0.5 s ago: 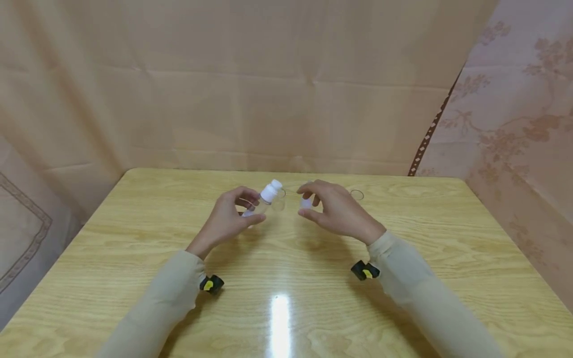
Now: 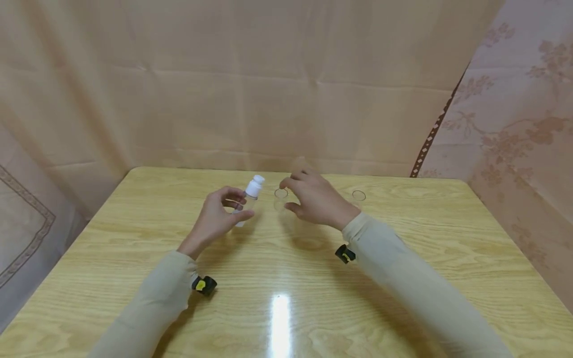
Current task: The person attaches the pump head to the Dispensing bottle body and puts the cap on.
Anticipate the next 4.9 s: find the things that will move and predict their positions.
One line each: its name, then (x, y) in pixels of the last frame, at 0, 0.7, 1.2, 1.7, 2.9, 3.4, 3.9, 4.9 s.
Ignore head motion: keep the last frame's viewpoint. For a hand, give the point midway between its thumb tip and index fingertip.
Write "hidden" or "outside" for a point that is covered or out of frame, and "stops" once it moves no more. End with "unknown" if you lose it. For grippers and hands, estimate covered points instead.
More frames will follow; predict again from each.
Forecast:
clear bottle with white pump top: (250, 200) (237, 200) (236, 200) (238, 199) (267, 210) (275, 215) (279, 217) (281, 216)
clear plastic cap: (281, 200) hidden hidden hidden (323, 195) (332, 195) (330, 197) (336, 194)
left hand: (250, 204) (237, 202) (237, 203) (239, 202) (268, 217) (275, 221) (278, 223) (281, 223)
right hand: (284, 198) (275, 196) (275, 202) (277, 201) (316, 197) (328, 188) (330, 192) (327, 193)

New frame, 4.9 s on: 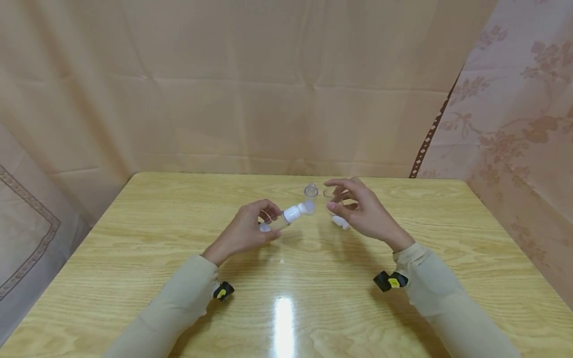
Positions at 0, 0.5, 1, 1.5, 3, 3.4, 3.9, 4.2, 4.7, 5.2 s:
clear bottle with white pump top: (282, 219) (282, 218) (283, 218) (285, 219) (292, 217) (296, 216) (296, 217) (297, 216) (284, 202) (261, 192)
clear plastic cap: (335, 196) (334, 198) (332, 200) (326, 203) (315, 207) (314, 208) (311, 211) (310, 211) (295, 193) (263, 178)
left hand: (282, 225) (281, 225) (282, 225) (284, 224) (290, 222) (294, 222) (294, 224) (296, 224) (285, 208) (261, 193)
right hand: (327, 195) (327, 199) (330, 200) (325, 202) (312, 208) (310, 210) (309, 212) (309, 212) (318, 197) (322, 204)

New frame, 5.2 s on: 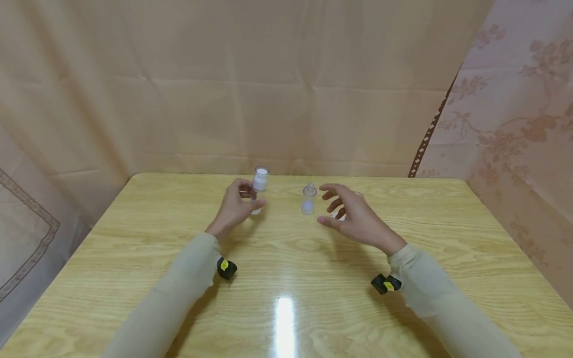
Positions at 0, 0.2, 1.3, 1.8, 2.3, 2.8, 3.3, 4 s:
clear plastic cap: (261, 178) (253, 180) stops
left hand: (260, 193) (254, 194) (252, 196) (249, 187) (243, 179) (241, 180) (256, 195) (284, 205)
right hand: (320, 204) (320, 208) (317, 213) (320, 214) (326, 217) (331, 223) stops

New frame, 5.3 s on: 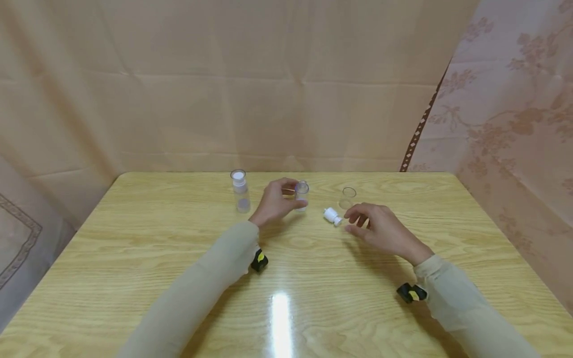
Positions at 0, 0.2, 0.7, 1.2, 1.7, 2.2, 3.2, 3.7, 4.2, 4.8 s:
clear dispensing bottle body: (302, 196) (302, 196) (298, 196) (288, 198) (284, 203) (280, 208) (282, 215) stops
white pump head: (333, 217) (333, 217) (333, 217) (332, 215) (329, 213) (318, 208) (313, 205) stops
left hand: (304, 193) (305, 194) (302, 192) (293, 196) (288, 202) (284, 207) (290, 216) stops
right hand: (346, 223) (345, 221) (343, 216) (333, 215) (329, 214) (314, 209) (310, 206) stops

